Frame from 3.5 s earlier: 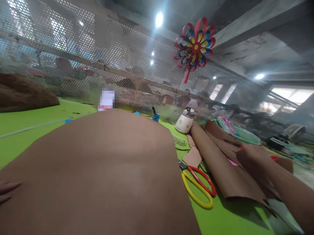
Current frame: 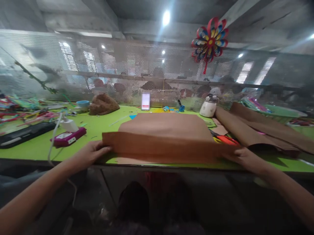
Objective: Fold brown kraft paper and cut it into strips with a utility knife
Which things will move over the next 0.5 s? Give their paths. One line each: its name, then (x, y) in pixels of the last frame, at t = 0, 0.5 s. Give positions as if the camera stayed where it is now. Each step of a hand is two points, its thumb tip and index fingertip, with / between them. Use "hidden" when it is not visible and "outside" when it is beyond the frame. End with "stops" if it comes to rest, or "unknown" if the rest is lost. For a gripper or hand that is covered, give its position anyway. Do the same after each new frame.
right hand: (224, 156)/(222, 163) (216, 150)/(215, 150)

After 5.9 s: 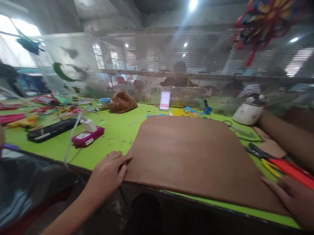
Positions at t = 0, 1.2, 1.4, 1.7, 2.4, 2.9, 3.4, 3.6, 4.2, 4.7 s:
large brown kraft paper sheet: (191, 157) (184, 148) (188, 153) (190, 152) (185, 150) (189, 155) (186, 151) (186, 151) (188, 154) (185, 158)

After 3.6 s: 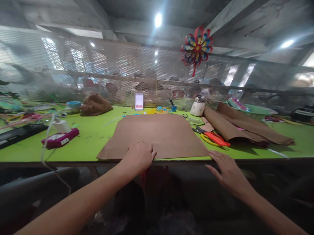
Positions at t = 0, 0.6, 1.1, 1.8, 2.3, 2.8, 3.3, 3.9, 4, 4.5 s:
large brown kraft paper sheet: (154, 136) (155, 137) (152, 139) (152, 141) (152, 141) (151, 137) (149, 132) (145, 133) stops
red utility knife: (215, 138) (215, 138) (215, 138) (215, 138) (215, 138) (215, 138) (212, 135) (213, 132) (212, 134) (220, 148)
left hand: (156, 152)/(150, 150) (162, 153)/(161, 153) (141, 179)/(138, 157) (123, 182)/(114, 162) (121, 183)/(110, 162) (118, 175)/(107, 165) (159, 141)/(154, 142) (166, 143)/(162, 138) (167, 143)/(163, 138) (166, 143)/(162, 140)
right hand: (208, 167)/(208, 155) (160, 174)/(159, 157) (158, 177)/(160, 158) (162, 177)/(160, 160) (161, 176)/(160, 159) (193, 166)/(192, 152) (207, 136)/(205, 136) (210, 132)/(207, 130) (209, 133)/(205, 129) (212, 146)/(207, 142)

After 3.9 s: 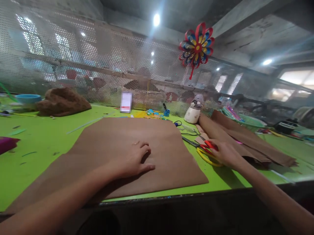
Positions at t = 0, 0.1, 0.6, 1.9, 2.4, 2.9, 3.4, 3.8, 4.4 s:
large brown kraft paper sheet: (125, 150) (126, 150) (126, 150) (125, 152) (131, 156) (132, 158) (132, 158) (132, 158) (126, 156)
red utility knife: (210, 145) (209, 147) (218, 167) hidden (231, 194) (234, 197) (233, 198) (229, 196) (228, 201)
left hand: (154, 167)/(149, 157) (155, 166)/(151, 156) (154, 167)/(148, 161) (160, 164)/(167, 151) (184, 203)/(188, 181) (182, 197)/(190, 183) (181, 195)/(189, 183) stops
right hand: (209, 148)/(205, 144) (209, 151)/(203, 145) (214, 171)/(206, 163) unknown

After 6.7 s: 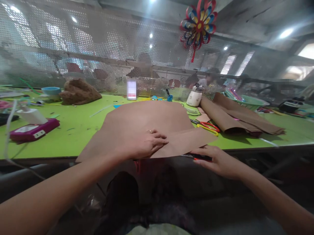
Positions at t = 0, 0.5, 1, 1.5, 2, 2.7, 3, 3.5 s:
large brown kraft paper sheet: (147, 127) (146, 129) (147, 128) (149, 130) (150, 128) (157, 131) stops
red utility knife: (199, 157) (193, 159) (184, 160) (175, 163) (180, 158) (182, 162) (174, 161) (167, 161)
left hand: (164, 145)/(169, 144) (164, 146)/(169, 144) (164, 146)/(169, 145) (164, 147)/(169, 144) (169, 145)/(171, 145) (142, 146)/(148, 142) stops
right hand: (195, 161)/(188, 154) (189, 162)/(183, 155) (181, 164)/(174, 156) (172, 167)/(165, 159) (176, 164)/(169, 156) (179, 167)/(172, 158) (170, 166)/(164, 157) (162, 166)/(157, 157)

